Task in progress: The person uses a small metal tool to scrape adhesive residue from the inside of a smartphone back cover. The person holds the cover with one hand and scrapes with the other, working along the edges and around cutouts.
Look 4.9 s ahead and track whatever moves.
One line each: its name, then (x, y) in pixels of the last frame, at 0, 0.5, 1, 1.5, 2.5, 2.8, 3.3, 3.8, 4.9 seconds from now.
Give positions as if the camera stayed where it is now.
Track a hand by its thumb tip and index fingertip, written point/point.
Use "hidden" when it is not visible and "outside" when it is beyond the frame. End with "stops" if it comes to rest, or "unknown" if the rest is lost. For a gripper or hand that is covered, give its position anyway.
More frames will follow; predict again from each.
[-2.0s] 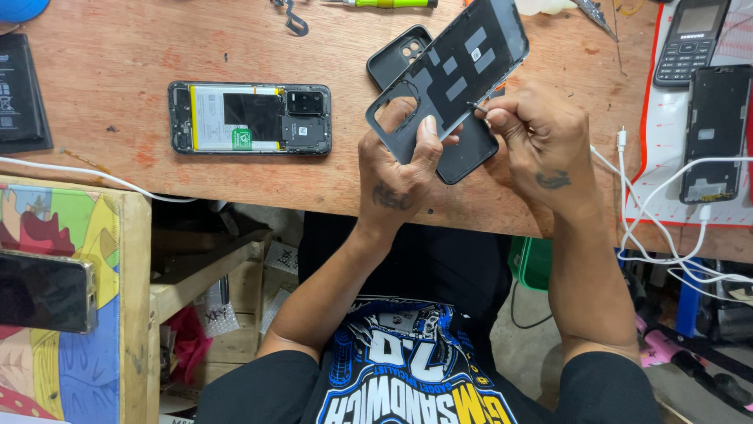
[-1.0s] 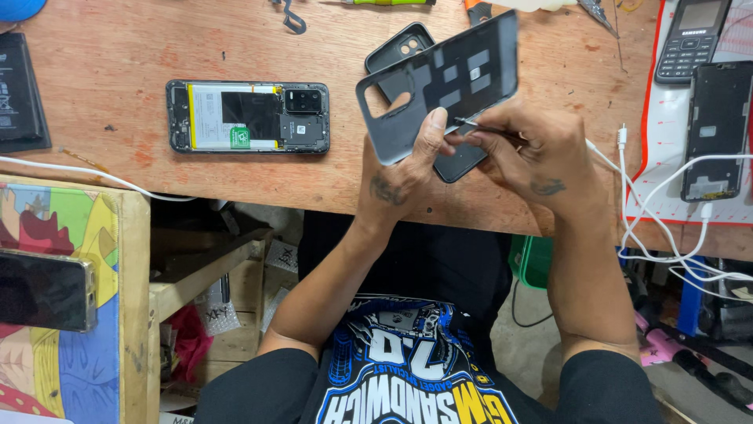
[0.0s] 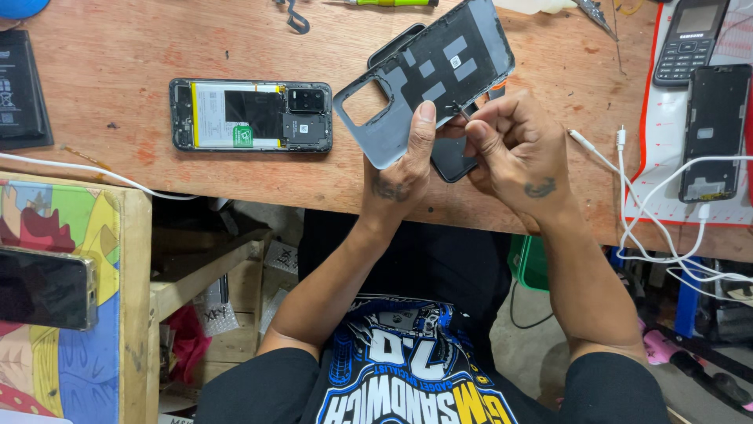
gray smartphone back cover: (425, 80) (396, 84) (417, 83) (413, 82) (440, 86) (416, 83) stops
small metal scraping tool: (466, 114) (516, 86) (460, 108) (468, 127) (466, 119) (459, 120) (459, 119) (468, 115) (461, 115)
left hand: (432, 118)/(440, 97) (403, 100)/(438, 85) (427, 114)/(439, 103) (424, 110)/(443, 99) (438, 117)/(451, 94) (444, 117)/(445, 106) stops
right hand: (471, 125)/(477, 122) (518, 92)/(523, 93) (473, 119)/(475, 105) (473, 129)/(481, 118) (458, 125)/(470, 121) (456, 127)/(471, 121) (469, 121)/(471, 119) (459, 123)/(474, 109) (469, 119)/(475, 117)

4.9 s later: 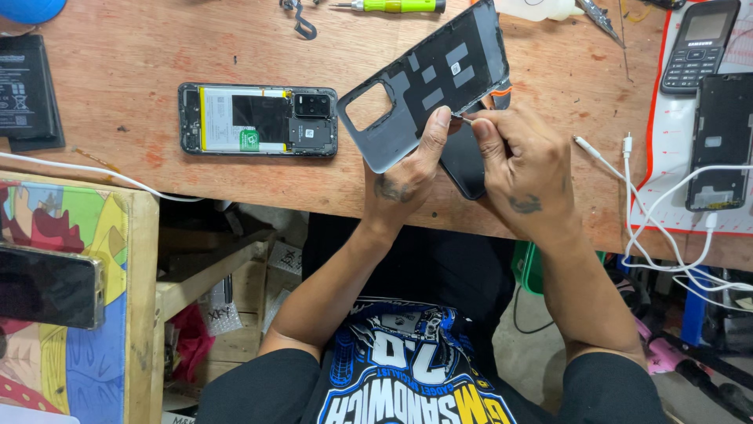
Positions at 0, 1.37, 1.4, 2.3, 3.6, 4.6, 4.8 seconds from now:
small metal scraping tool: (466, 119) (479, 122) (482, 118) (485, 123) (482, 116) (475, 162) (486, 127)
left hand: (450, 121)/(452, 107) (438, 111)/(452, 98) (439, 111)/(452, 97) (445, 116)/(456, 109) (439, 112)/(452, 105) (431, 116)/(442, 111) (427, 110)/(441, 100)
right hand: (473, 123)/(479, 121) (475, 129)/(489, 120) (480, 124)/(495, 114) (507, 135)/(504, 120) (485, 125)/(501, 125) (478, 167)/(489, 154) (490, 136)/(498, 125)

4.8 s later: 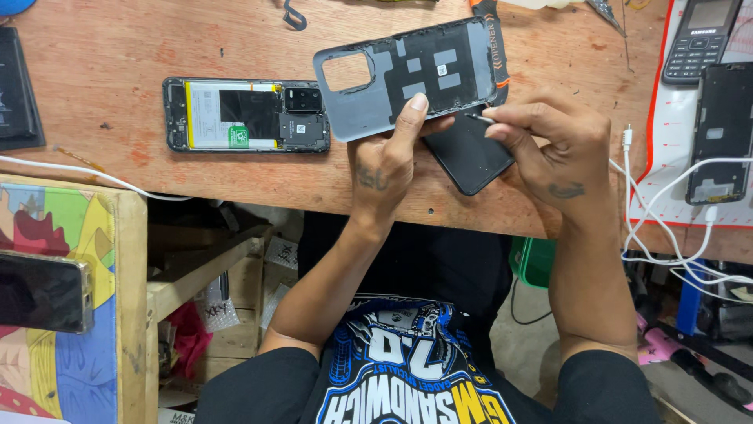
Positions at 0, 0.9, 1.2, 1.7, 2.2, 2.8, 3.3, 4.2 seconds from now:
small metal scraping tool: (484, 119) (469, 111) (454, 115) (459, 113) (459, 122) (465, 109) (506, 107) (527, 128)
left hand: (421, 101)/(436, 91) (425, 95)/(432, 84) (428, 99)/(436, 91) (436, 104)/(442, 95) (434, 108)/(437, 84) (428, 94)/(432, 96) (422, 108)/(431, 76) (415, 87)/(432, 98)
right hand: (488, 128)/(495, 116) (472, 122)/(485, 108) (461, 128)/(467, 110) (464, 126)/(467, 113) (462, 127)/(468, 109) (471, 123)/(466, 114) (511, 113)/(507, 103) (492, 123)/(505, 123)

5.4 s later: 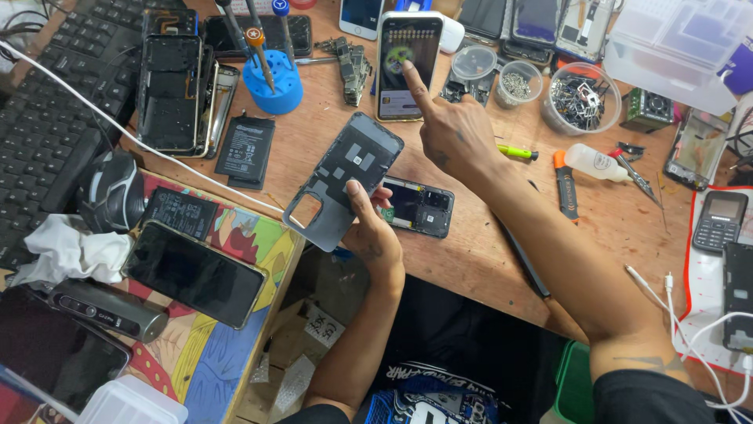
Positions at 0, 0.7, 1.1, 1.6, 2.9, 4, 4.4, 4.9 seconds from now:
gray smartphone back cover: (344, 181) (351, 148) (301, 157) (276, 140) (336, 131) (311, 152) (408, 130) (467, 119)
small metal scraping tool: hidden hidden (366, 120) hidden hidden hidden (508, 131) (516, 144)
left hand: (350, 180)/(375, 182) (360, 151)/(383, 160) (313, 157)/(343, 155) (286, 140)/(326, 136) (349, 135)/(368, 134) (320, 153)/(351, 142) (428, 132)/(443, 134) (484, 128)/(490, 137)
right hand: (431, 126)/(412, 59) (439, 160)/(427, 129) (375, 123)/(343, 51) (368, 94)/(340, 10) (430, 170)/(434, 135) (395, 82)/(371, 11) (508, 147)/(503, 121) (528, 166)/(525, 138)

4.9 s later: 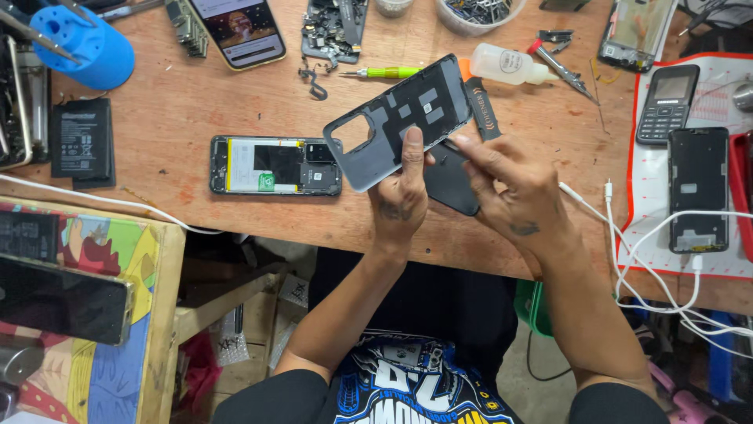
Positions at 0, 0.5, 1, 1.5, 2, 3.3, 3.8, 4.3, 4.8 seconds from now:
gray smartphone back cover: (399, 122) (409, 127) (417, 132) (414, 134) (412, 135) (411, 136) (415, 141) stops
small metal scraping tool: (454, 145) (454, 151) (457, 157) (458, 164) (457, 164) (454, 166) (456, 173) (456, 181) (463, 177)
left hand: (417, 131)/(427, 139) (427, 138)/(428, 141) (435, 143)/(437, 149) (429, 143)/(439, 153) (428, 146)/(437, 154) (429, 151)/(438, 154) (433, 154)/(437, 154) (437, 155)/(445, 157) (434, 154)/(449, 157)
right hand: (471, 168)/(461, 139) (467, 175)/(454, 150) (473, 166)/(468, 153) (462, 174)/(464, 163) (460, 173)/(462, 162) (451, 184)/(454, 172) (464, 182)/(462, 170) (475, 185)/(465, 175) (472, 184)/(469, 180)

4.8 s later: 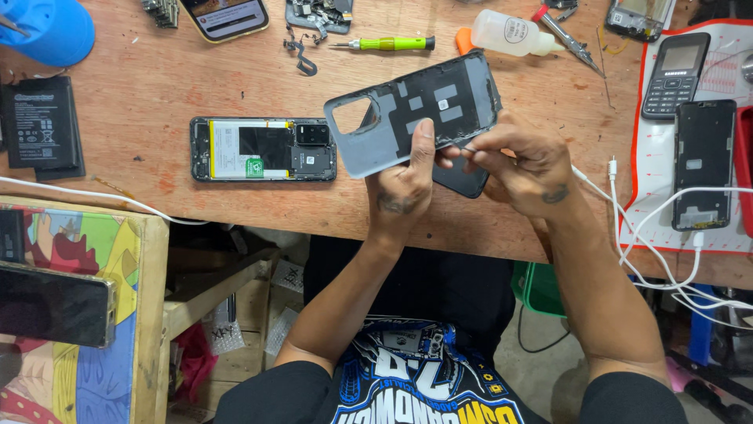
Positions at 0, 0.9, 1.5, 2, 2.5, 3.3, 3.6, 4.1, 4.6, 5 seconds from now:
gray smartphone back cover: (412, 113) (404, 108) (402, 109) (407, 110) (404, 109) (406, 110) (408, 110) (402, 108) stops
small metal scraping tool: (464, 148) (458, 137) (465, 133) (459, 137) stops
left hand: (429, 125)/(447, 126) (428, 119)/(441, 119) (436, 123)/(438, 119) (437, 122)/(440, 125) (436, 123)/(440, 122) (437, 124)/(440, 122) (435, 125)/(440, 123) (433, 122)/(437, 122) stops
right hand: (475, 156)/(471, 151) (460, 146)/(469, 133) (467, 142)/(472, 126) (464, 145)/(472, 132) (464, 148)/(467, 137) (463, 149)/(470, 141) (466, 153)/(469, 145) (470, 144)/(470, 134) (459, 159)/(470, 139) (466, 144)/(466, 133)

